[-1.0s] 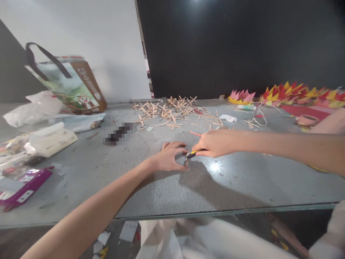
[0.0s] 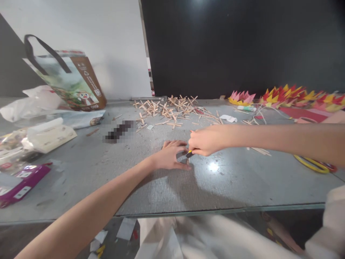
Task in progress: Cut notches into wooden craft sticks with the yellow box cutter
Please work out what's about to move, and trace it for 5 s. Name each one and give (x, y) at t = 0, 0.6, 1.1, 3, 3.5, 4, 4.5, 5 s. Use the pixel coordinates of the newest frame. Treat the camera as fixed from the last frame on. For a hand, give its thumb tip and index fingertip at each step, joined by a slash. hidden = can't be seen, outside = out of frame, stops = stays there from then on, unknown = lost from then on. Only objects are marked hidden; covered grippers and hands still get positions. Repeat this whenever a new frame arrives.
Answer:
yellow and black box cutter: (191, 153) (192, 153) (193, 152) (190, 153) (189, 155) (190, 155) (194, 154) (204, 142)
wooden craft stick: (188, 160) (188, 160) (188, 159) (188, 159) (188, 159) (188, 159) (189, 159) (185, 147)
left hand: (192, 171)/(192, 155) (191, 170)/(192, 156) (192, 171)/(191, 156) (192, 170)/(193, 156) (191, 170)/(193, 155) (190, 170)/(190, 157) (191, 170)/(191, 155) (189, 156)/(188, 139)
right hand: (194, 151)/(198, 154) (197, 154)/(197, 153) (197, 156)/(198, 154) (193, 158)/(203, 156) (194, 155)/(198, 155) (194, 156)/(199, 156) (194, 158)/(207, 160) (199, 143)/(194, 140)

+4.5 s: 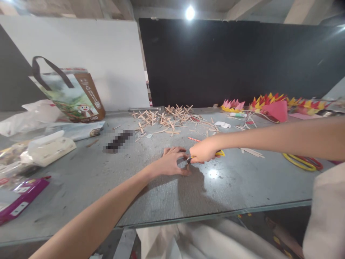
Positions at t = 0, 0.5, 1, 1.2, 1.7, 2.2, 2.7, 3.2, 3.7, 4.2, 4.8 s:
yellow and black box cutter: (193, 159) (202, 147) (201, 157) (201, 156) (200, 158) (198, 159) (198, 159) (200, 156) (202, 155) (199, 159) (203, 157)
wooden craft stick: (188, 165) (184, 153) (180, 145) (180, 145) (181, 145) (181, 145) (180, 145) (180, 145) (181, 144) (181, 146) (183, 148)
left hand: (191, 175)/(191, 161) (189, 162)/(187, 146) (188, 151)/(177, 138) (189, 151)/(177, 138) (187, 153)/(179, 138) (182, 153)/(179, 138) (181, 152)/(179, 138) (185, 151)/(180, 137) (188, 151)/(180, 136) (183, 153)/(181, 138) (189, 154)/(183, 139)
right hand: (194, 163)/(206, 165) (197, 149)/(192, 146) (196, 156)/(188, 150) (196, 155)/(189, 149) (196, 157)/(189, 148) (194, 159)/(188, 149) (194, 158)/(187, 148) (195, 156)/(187, 149) (197, 154)/(189, 148) (194, 158)/(187, 149) (199, 156)/(190, 150)

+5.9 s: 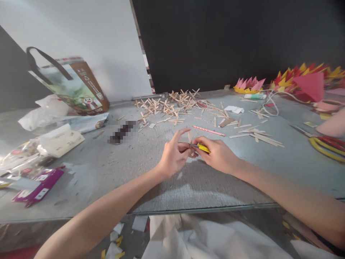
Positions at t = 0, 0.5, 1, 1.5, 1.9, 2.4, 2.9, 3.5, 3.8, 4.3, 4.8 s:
wooden craft stick: (190, 140) (183, 134) (182, 134) (182, 135) (183, 135) (183, 136) stops
left hand: (193, 150)/(190, 132) (189, 141)/(181, 123) (185, 143)/(181, 125) (183, 144)/(182, 126) (183, 143)/(183, 127) (183, 144)/(185, 128) (183, 144)/(183, 128) (183, 147)/(185, 129) (183, 146)/(185, 129) (185, 143)/(185, 128) (188, 144)/(185, 128)

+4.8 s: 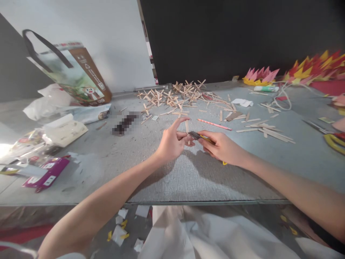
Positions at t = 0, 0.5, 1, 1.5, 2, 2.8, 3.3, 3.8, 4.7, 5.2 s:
yellow and black box cutter: (206, 140) (208, 139) (210, 137) (208, 143) (207, 139) (208, 140) (210, 133) (206, 138) (203, 137) (203, 137)
wooden craft stick: (188, 131) (188, 132) (192, 131) (193, 132) (195, 135) (188, 130) (186, 125) (188, 125) stops
left hand: (192, 137)/(189, 120) (195, 138)/(191, 120) (200, 138)/(193, 119) (195, 145)/(194, 123) (196, 147)/(197, 127) (198, 137)/(187, 122) (195, 129)/(186, 130) (195, 131)/(188, 128) (190, 133)/(189, 126) (191, 133)/(190, 126)
right hand: (198, 141)/(195, 143) (200, 140)/(195, 140) (203, 139)/(200, 142) (207, 143)/(193, 136) (197, 142)/(197, 141) (198, 141)/(200, 143) (204, 135)/(204, 130) (201, 140)/(199, 139) stops

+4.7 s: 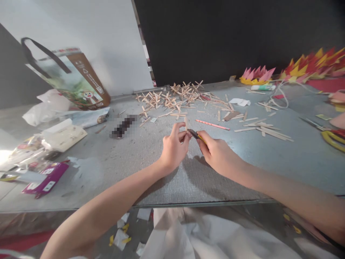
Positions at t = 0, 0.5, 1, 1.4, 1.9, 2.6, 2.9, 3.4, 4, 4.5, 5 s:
yellow and black box cutter: (201, 138) (201, 138) (204, 140) (200, 138) (200, 138) (201, 138) (203, 139) (205, 145) (207, 134) (209, 133) (212, 130)
wooden craft stick: (187, 126) (187, 126) (185, 126) (186, 134) (186, 134) (187, 134) (186, 133) (186, 134) (193, 137) (195, 135) (201, 135)
left hand: (188, 135)/(187, 127) (189, 135)/(187, 127) (189, 135)/(184, 114) (190, 135)/(192, 123) (188, 137)/(193, 127) (187, 137)/(192, 126) (188, 136)/(191, 125) (192, 135)/(191, 124) (194, 144)/(199, 129) (201, 144)/(190, 123) (205, 146)/(200, 134)
right hand: (199, 143)/(196, 142) (198, 142)/(195, 142) (198, 142)/(195, 142) (199, 143)/(195, 143) (200, 143)/(195, 141) (200, 143)/(196, 143) (198, 142)/(196, 143) (198, 139)/(197, 144) (194, 137)/(196, 140) (199, 134)/(198, 136) (199, 132)/(204, 138)

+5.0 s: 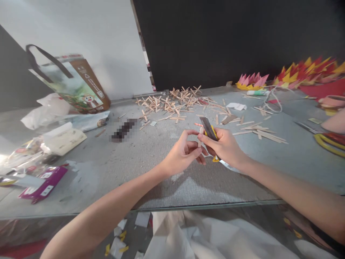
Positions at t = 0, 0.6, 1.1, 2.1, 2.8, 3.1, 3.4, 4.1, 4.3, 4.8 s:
yellow and black box cutter: (210, 133) (204, 141) (203, 140) (203, 143) (207, 151) (209, 150) (210, 148) (206, 142) (204, 141) (204, 137)
wooden craft stick: (201, 138) (186, 128) (186, 129) (187, 129) (186, 135) (186, 134) (186, 134) (193, 139) (193, 138) (185, 129)
left hand: (204, 148)/(200, 137) (191, 136)/(184, 119) (191, 136)/(187, 125) (191, 136)/(186, 117) (191, 139)/(193, 127) (191, 138)/(194, 127) (192, 138)/(194, 126) (194, 149)/(195, 132) (196, 147)/(194, 132) (192, 136)/(186, 127)
right hand: (198, 135)/(203, 141) (199, 142)/(199, 148) (198, 142)/(198, 149) (197, 141)/(198, 148) (197, 141)/(201, 148) (197, 139)/(199, 147) (198, 137)/(199, 145) (195, 143)/(196, 141) (195, 143)/(194, 141) (199, 138)/(200, 143)

